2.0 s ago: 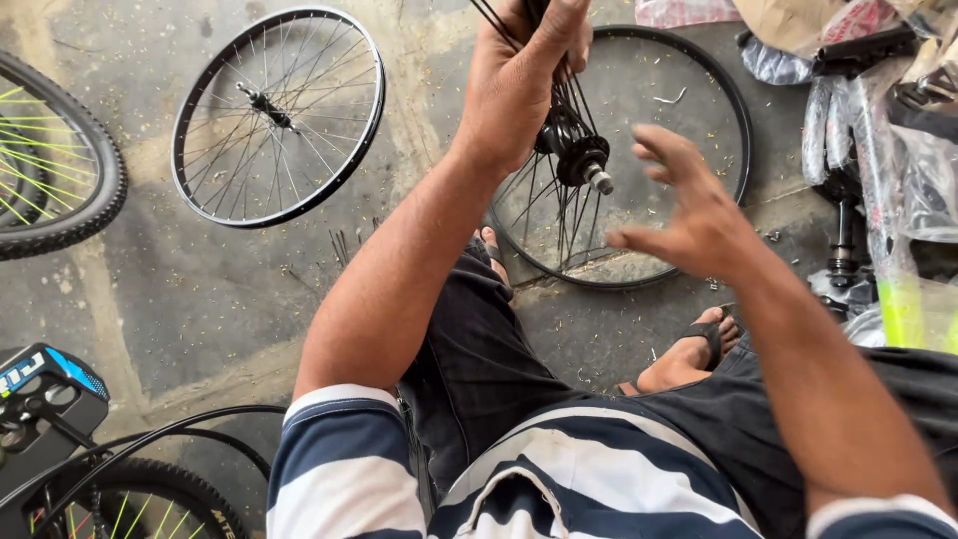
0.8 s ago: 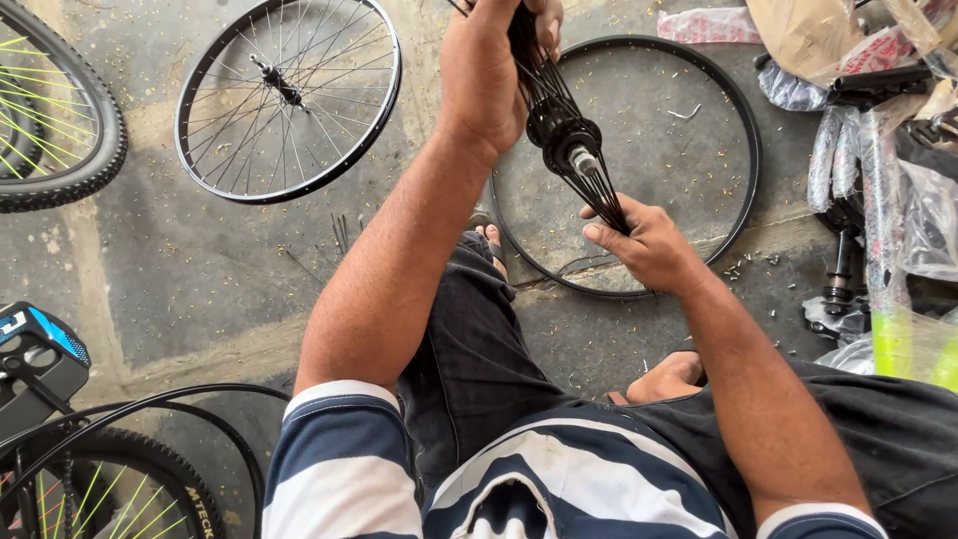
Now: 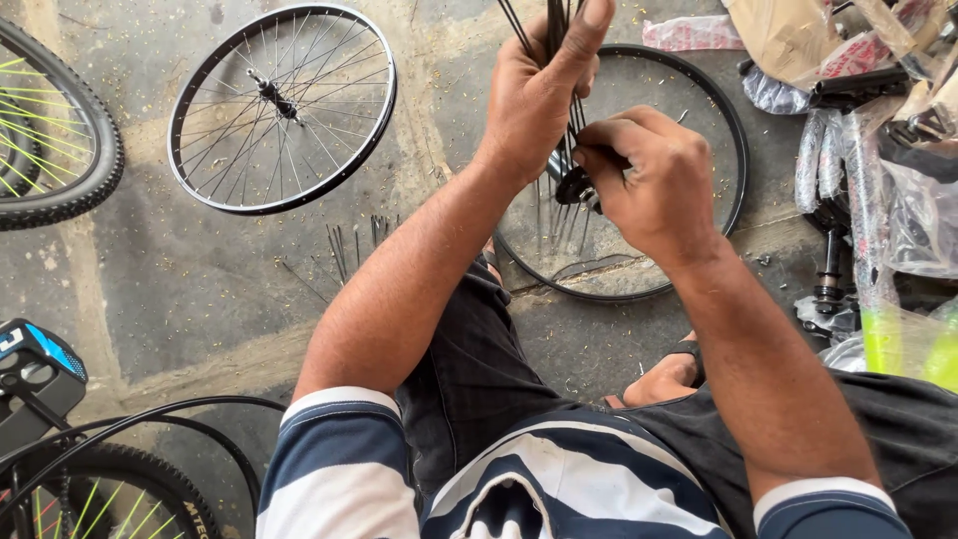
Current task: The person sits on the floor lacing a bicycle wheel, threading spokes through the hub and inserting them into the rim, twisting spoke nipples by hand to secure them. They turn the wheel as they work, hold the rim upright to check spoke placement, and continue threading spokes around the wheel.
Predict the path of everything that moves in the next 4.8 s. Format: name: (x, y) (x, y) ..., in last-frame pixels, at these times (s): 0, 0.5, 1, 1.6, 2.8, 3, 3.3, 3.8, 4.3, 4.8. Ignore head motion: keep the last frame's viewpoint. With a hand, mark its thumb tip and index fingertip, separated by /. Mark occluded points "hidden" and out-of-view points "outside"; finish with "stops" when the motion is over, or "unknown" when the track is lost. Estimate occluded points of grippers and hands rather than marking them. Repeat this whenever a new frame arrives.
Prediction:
black wheel hub with threaded spokes: (570, 177) (597, 177) (583, 177) (620, 172) (561, 207) (559, 204) (609, 182) (589, 176) (577, 195) (586, 204)
left hand: (591, 19)/(585, 67) (617, 44)/(616, 53) (598, 29)/(595, 65) (634, 122)/(670, 62) (631, 75)/(663, 59) (623, 77)/(639, 61) (642, 153)/(627, 104) (646, 94)/(617, 123) (610, 95)/(591, 147) (633, 108)/(624, 152)
right hand: (585, 147)/(585, 136) (634, 118)/(638, 120) (591, 132)/(594, 118) (641, 121)/(650, 103) (586, 159)/(566, 150) (583, 141)/(569, 150) (704, 36)/(653, 72) (741, 44)/(726, 55) (638, 107)/(614, 116) (661, 100)/(623, 107)

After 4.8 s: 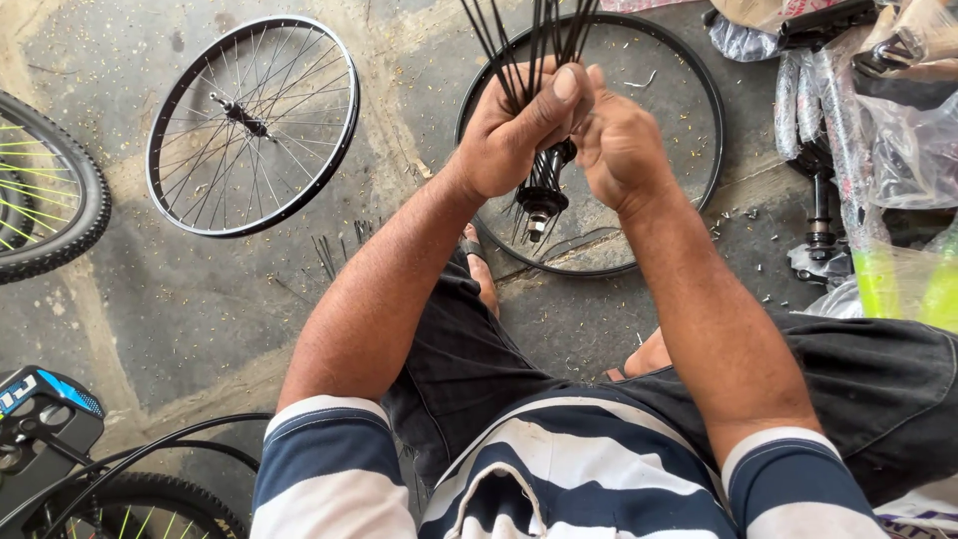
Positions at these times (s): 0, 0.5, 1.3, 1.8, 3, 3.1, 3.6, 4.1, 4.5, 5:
black wheel hub with threaded spokes: (545, 180) (548, 185) (525, 143) (543, 168) (581, 170) (575, 175) (585, 180) (593, 177) stops
left hand: (563, 77)/(567, 123) (571, 81)/(567, 128) (508, 26)/(508, 58) (523, 77)/(524, 102) (591, 227)/(566, 196) (589, 229)/(569, 208) (596, 236)/(591, 235) (592, 226)/(587, 231) (590, 227)/(587, 229) (584, 221)/(569, 215)
right hand: (609, 64)/(574, 77) (615, 68)/(582, 83) (517, 245)/(512, 231) (585, 263)/(590, 260) (561, 291)/(565, 269) (582, 293)/(582, 275) (579, 198)/(579, 199) (594, 194)/(597, 199) (618, 188)/(621, 179) (571, 194)/(572, 201)

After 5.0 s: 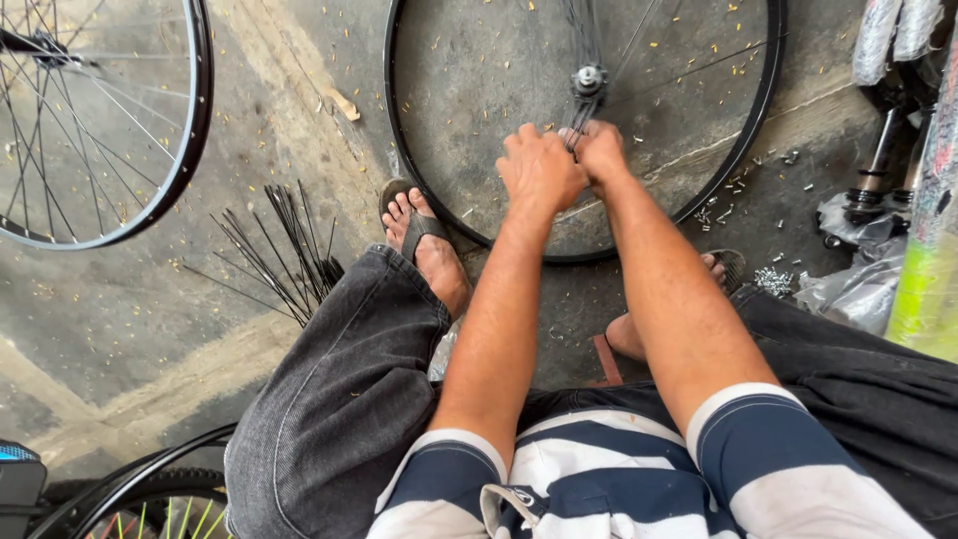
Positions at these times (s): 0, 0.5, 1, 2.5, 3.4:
left hand: (574, 166)/(555, 151) (595, 164)/(586, 155) (607, 162)/(598, 155) (579, 143)/(578, 146) (557, 136)/(534, 115)
right hand: (556, 117)/(557, 125) (604, 118)/(598, 121) (609, 106)/(603, 105) (581, 125)/(583, 111) (599, 180)/(596, 170)

